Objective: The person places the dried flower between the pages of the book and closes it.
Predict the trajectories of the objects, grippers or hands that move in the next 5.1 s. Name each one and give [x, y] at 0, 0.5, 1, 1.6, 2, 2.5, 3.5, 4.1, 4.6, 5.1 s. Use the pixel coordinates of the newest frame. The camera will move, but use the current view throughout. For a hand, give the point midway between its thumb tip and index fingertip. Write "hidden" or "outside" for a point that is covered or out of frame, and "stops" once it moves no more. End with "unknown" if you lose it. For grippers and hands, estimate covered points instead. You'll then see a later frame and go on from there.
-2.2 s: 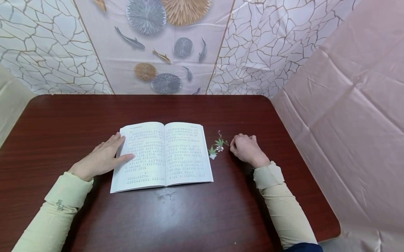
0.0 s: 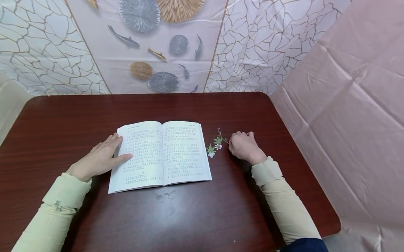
thin dried flower sprig: [222, 136] [224, 136] [223, 135] [221, 133] [221, 133] [220, 131] [210, 130] [196, 134] [191, 137] [189, 141]
right hand: [237, 146] [237, 146] [238, 143] [236, 140] [235, 138] [234, 137] [226, 136] [214, 138] [210, 143] [206, 148]

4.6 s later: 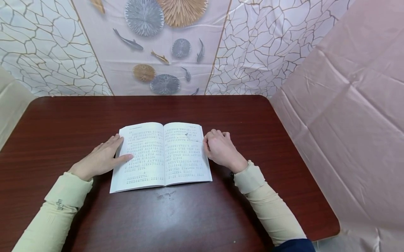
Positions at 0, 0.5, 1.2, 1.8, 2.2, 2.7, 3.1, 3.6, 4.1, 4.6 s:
right hand: [211, 144] [207, 149] [203, 152] [204, 152] [202, 154] [201, 156] [208, 148] [223, 143] [217, 146] [214, 149]

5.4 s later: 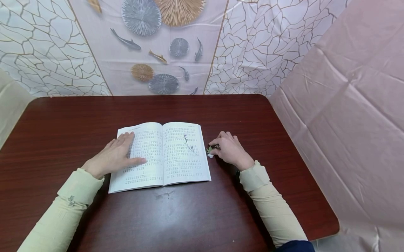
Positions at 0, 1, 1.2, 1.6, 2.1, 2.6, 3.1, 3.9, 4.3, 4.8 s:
left hand: [144, 145] [147, 140] [148, 137] [145, 137] [137, 132] [145, 135] [160, 145] [152, 145] unknown

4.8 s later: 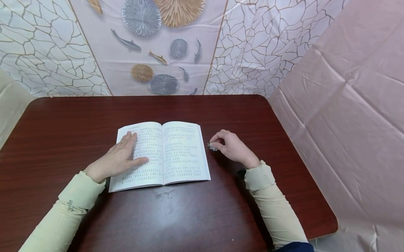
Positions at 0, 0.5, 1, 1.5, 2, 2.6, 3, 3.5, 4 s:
green pressed maple leaf: [210, 145] [201, 145] [194, 145] stops
right hand: [214, 145] [206, 143] [198, 144] [195, 145] [195, 145] [197, 142] [202, 140] [211, 137] [221, 137]

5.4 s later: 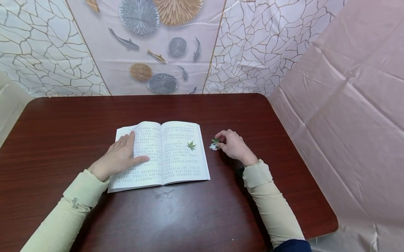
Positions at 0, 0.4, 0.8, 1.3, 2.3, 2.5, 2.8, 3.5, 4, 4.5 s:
left hand: [146, 144] [147, 137] [143, 138] [137, 135] [151, 141] [156, 143] [162, 145] [149, 144] stops

